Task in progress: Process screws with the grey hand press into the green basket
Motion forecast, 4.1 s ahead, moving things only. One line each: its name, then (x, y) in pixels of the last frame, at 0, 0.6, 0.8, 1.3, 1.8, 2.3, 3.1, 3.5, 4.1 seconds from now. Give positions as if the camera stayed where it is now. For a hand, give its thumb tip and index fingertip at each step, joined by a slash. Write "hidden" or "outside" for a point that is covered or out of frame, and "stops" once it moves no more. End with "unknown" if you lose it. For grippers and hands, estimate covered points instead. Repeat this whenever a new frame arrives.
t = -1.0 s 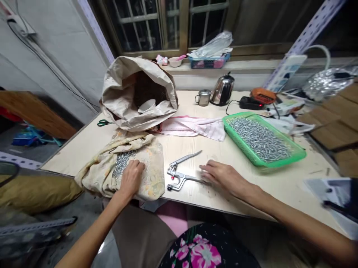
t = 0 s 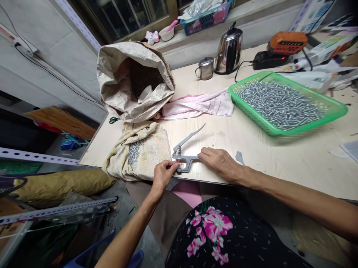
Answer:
grey hand press: (186, 159) (187, 161) (186, 160) (187, 161) (187, 160) (186, 160) (186, 160) (188, 159) (199, 152)
left hand: (179, 163)/(178, 167) (182, 166)/(178, 172) (180, 164)/(178, 169) (181, 166)/(178, 172) (179, 167)/(178, 171) (180, 168)/(178, 172) (180, 168)/(178, 173) (187, 163)/(184, 158) (201, 156)/(200, 149)
right hand: (204, 157)/(204, 163) (203, 159)/(204, 163) (204, 158)/(204, 163) (204, 158)/(204, 163) (204, 157)/(204, 163) (203, 158)/(203, 163) (200, 164)/(195, 142) (200, 162)/(201, 151) (206, 156)/(206, 150)

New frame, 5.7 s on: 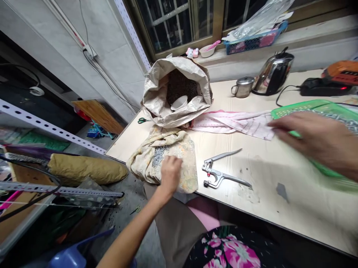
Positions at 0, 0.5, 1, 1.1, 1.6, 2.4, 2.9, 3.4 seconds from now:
left hand: (182, 162)/(184, 163) (170, 146)/(167, 151) (188, 165)/(187, 162) (197, 168)/(194, 166) (213, 176)/(206, 178) (217, 181)/(207, 184) (217, 183)/(209, 185) (218, 185)/(208, 188)

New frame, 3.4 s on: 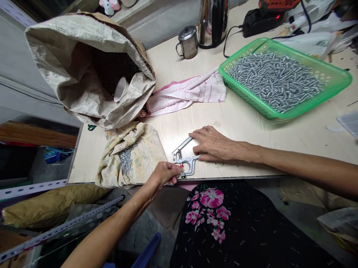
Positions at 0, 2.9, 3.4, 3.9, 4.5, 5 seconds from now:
grey hand press: (187, 159) hidden (181, 151) (178, 157) (173, 163) (173, 163)

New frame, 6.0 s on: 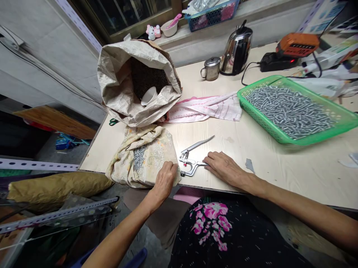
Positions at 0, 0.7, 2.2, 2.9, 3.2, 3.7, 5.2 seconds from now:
left hand: (174, 171)/(178, 170) (184, 165)/(181, 169) (182, 166)/(182, 168) (189, 166)/(186, 170) (188, 168)/(185, 172) (189, 169)/(185, 173) (194, 164)/(191, 159)
right hand: (206, 165)/(207, 167) (206, 160)/(205, 163) (204, 177)/(197, 173) (212, 161)/(212, 165) (213, 160)/(213, 165) (212, 161)/(211, 165) (209, 164)/(208, 153)

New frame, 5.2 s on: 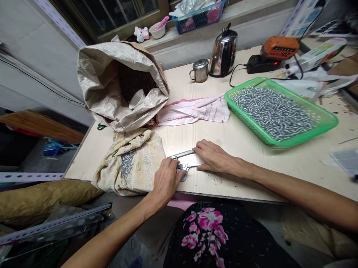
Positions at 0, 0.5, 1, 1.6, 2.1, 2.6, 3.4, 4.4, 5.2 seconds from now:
grey hand press: (185, 163) (198, 160) (179, 159) (189, 162) (190, 160) (189, 156) stops
yellowish patterned cloth: (131, 164) (131, 164) (131, 164) (131, 164) (131, 164) (141, 167) (143, 168) (141, 167) (131, 163)
small pile of silver screws: (127, 164) (127, 164) (127, 164) (127, 164) (127, 164) (127, 164) (128, 170) (142, 157) (145, 157)
left hand: (183, 169)/(180, 163) (198, 166)/(197, 157) (199, 166)/(198, 154) (227, 179)/(220, 160) (225, 182)/(218, 163) (122, 150)/(126, 149) (119, 143)/(122, 145) (116, 161)/(117, 162) (142, 172)/(144, 174)
right hand: (198, 168)/(197, 156) (202, 162)/(201, 157) (202, 162)/(199, 148) (185, 161)/(185, 164) (185, 163)/(180, 165) (204, 139)/(200, 135) (124, 174)/(120, 163) (128, 188)/(124, 177) (173, 157)/(164, 152)

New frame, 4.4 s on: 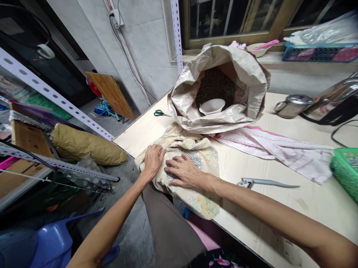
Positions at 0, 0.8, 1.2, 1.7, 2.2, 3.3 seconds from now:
grey hand press: (251, 188) (251, 188) (256, 196) (248, 192) (246, 191) (245, 191)
left hand: (164, 151)/(163, 151) (188, 177)/(187, 179) (183, 174)/(183, 178) (237, 192)/(232, 192) (249, 193)/(239, 196) (252, 198)/(236, 199)
right hand: (170, 185)/(168, 171) (249, 188)/(239, 176) (292, 225)/(281, 212) (280, 209)/(272, 208) (281, 208)/(275, 210) (275, 211)/(275, 185)

